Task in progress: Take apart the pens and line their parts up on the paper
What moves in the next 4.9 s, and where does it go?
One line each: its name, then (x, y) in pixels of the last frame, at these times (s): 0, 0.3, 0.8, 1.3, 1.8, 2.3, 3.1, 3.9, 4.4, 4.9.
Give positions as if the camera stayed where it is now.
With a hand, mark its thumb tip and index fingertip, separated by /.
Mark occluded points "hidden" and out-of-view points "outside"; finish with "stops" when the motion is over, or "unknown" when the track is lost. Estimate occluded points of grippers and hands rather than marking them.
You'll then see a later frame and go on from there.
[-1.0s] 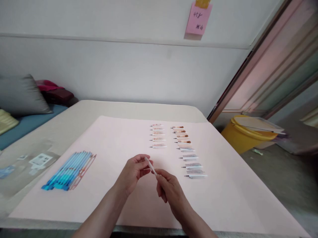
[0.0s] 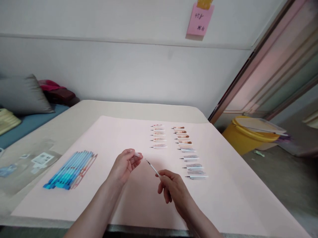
pink and white patterned pen: (156, 172) (156, 171) (155, 173) (155, 174) (155, 175) (156, 175) (159, 169) (155, 172) (154, 170) (163, 182)
patterned pen front section: (138, 155) (139, 156) (141, 158) (141, 160) (144, 164) (141, 163) (155, 173) (153, 176) (146, 169) (160, 184)
left hand: (136, 151)/(135, 152) (137, 153)/(137, 154) (140, 156)/(140, 156) (141, 155)/(141, 156) (145, 161)/(144, 161) (141, 159)/(140, 161) (154, 168)/(154, 167) (155, 172)/(153, 172) (148, 164)/(146, 165) (163, 177)/(163, 178)
right hand: (161, 177)/(155, 177) (162, 176)/(156, 176) (160, 177)/(154, 177) (160, 178)/(155, 180) (162, 181)/(157, 183) (164, 180)/(158, 182) (164, 173)/(158, 173) (159, 175)/(152, 176) (163, 176)/(162, 179) (162, 172)/(164, 175)

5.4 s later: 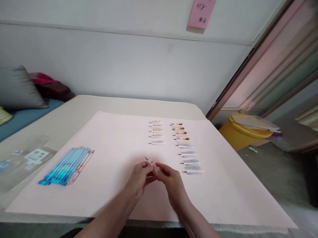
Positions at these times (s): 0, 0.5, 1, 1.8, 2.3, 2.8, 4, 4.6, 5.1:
pink and white patterned pen: (155, 169) (155, 169) (155, 168) (162, 152) (164, 148) (163, 148) (163, 147) (158, 149) (158, 149)
pink and white patterned pen: (81, 167) (81, 167) (81, 167) (81, 167) (81, 167) (81, 167) (81, 167) (81, 167) (101, 164)
patterned pen front section: (153, 168) (152, 168) (154, 169) (162, 152) (164, 148) (163, 147) (164, 146) (158, 147) (158, 147)
left hand: (156, 166)/(157, 168) (155, 165)/(153, 167) (153, 163)/(152, 163) (155, 151)/(153, 150) (157, 148)/(157, 148) (153, 149)/(151, 145) (153, 149)/(156, 145) (115, 155)/(116, 156) (106, 157)/(103, 158)
right hand: (156, 168)/(154, 164) (155, 169)/(154, 162) (159, 170)/(156, 163) (173, 160)/(173, 155) (174, 168)/(171, 161) (167, 174)/(164, 168) (166, 175)/(162, 172) (157, 175)/(155, 174) (154, 174)/(152, 174)

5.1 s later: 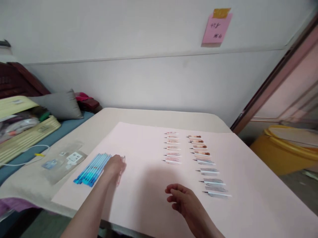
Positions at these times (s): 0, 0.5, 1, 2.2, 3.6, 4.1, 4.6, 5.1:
pink and white patterned pen: (121, 171) (173, 186) (172, 180) (170, 181) (172, 178) (169, 180) stops
patterned pen front section: hidden (167, 168) (165, 168) (163, 169) (166, 168) (155, 161) (153, 160) (153, 165)
left hand: (125, 165)/(123, 165) (169, 171)/(170, 173) (168, 168)/(168, 173) (167, 168)/(167, 164) (166, 168)/(167, 167) (155, 159)/(155, 158) (153, 158)/(153, 158) (154, 165)/(154, 165)
right hand: (171, 189)/(169, 189) (171, 185)/(170, 190) (173, 185)/(173, 194) (174, 188)/(172, 195) (176, 186)/(174, 194) (174, 185)/(168, 181) (175, 186)/(168, 182) (178, 191)/(172, 181)

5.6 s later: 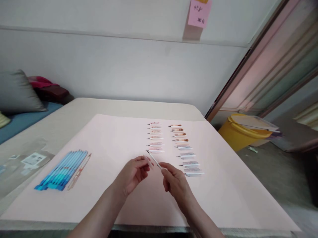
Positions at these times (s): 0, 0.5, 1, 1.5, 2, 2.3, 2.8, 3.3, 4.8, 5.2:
pink and white patterned pen: (158, 164) (155, 166) (153, 167) (148, 167) (158, 174) (159, 175) (157, 174) (156, 172) (157, 168) (155, 156)
patterned pen front section: (149, 161) (153, 169) (151, 169) (139, 162) (157, 177) (157, 177) (156, 175) (155, 173) (156, 169) (155, 156)
left hand: (148, 160)/(149, 160) (154, 165)/(154, 165) (153, 163)/(153, 167) (142, 158)/(141, 161) (158, 171)/(158, 175) (160, 170)/(159, 175) (158, 168)/(158, 173) (158, 168)/(159, 171) (152, 164)/(152, 164) (149, 154)/(148, 155)
right hand: (163, 168)/(157, 164) (161, 171)/(154, 166) (159, 173)/(153, 167) (158, 173)/(156, 178) (162, 166)/(163, 170) (159, 168)/(160, 172) (159, 168)/(155, 167) (158, 170)/(154, 164) (161, 171)/(160, 161) (149, 190)/(147, 184)

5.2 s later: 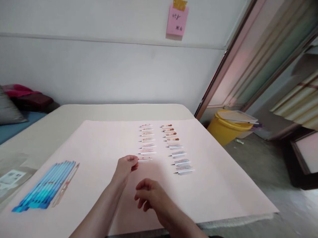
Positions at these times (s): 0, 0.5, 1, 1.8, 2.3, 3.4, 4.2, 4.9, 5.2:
pink and white patterned pen: (66, 185) (66, 185) (66, 185) (66, 185) (66, 185) (66, 185) (77, 167) (139, 174) (139, 174)
left hand: (140, 158)/(139, 159) (145, 158)/(145, 159) (143, 160)/(141, 157) (143, 163)/(145, 160) (144, 163)/(146, 161) (137, 156)/(138, 154) (80, 168)/(76, 175) (136, 163)/(140, 162) (138, 164)/(134, 170)
right hand: (140, 195)/(138, 188) (138, 208)/(133, 205) (137, 207)/(132, 205) (136, 209)/(132, 209) (136, 210)/(131, 209) (136, 207)/(132, 207) (133, 206)/(131, 207) (143, 177)/(139, 185) (141, 179)/(141, 188)

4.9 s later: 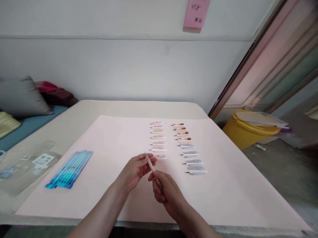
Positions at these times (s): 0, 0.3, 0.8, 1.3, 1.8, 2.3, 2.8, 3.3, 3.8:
patterned pen front section: (148, 159) (146, 158) (146, 160) (146, 159) (145, 158) (147, 159) (145, 156) (139, 154) (133, 150)
left hand: (149, 158)/(152, 157) (151, 158)/(147, 164) (149, 158)/(148, 160) (149, 158)/(149, 153) (148, 156)/(148, 154) (148, 158)/(149, 154) (147, 157)/(148, 157) (140, 151)/(140, 154) (133, 148)/(132, 149)
right hand: (156, 172)/(152, 179) (154, 174)/(154, 182) (155, 174)/(154, 181) (155, 174)/(154, 181) (155, 175)/(154, 182) (155, 174)/(155, 181) (156, 174)/(155, 181) (155, 171)/(149, 171) (155, 172)/(149, 169)

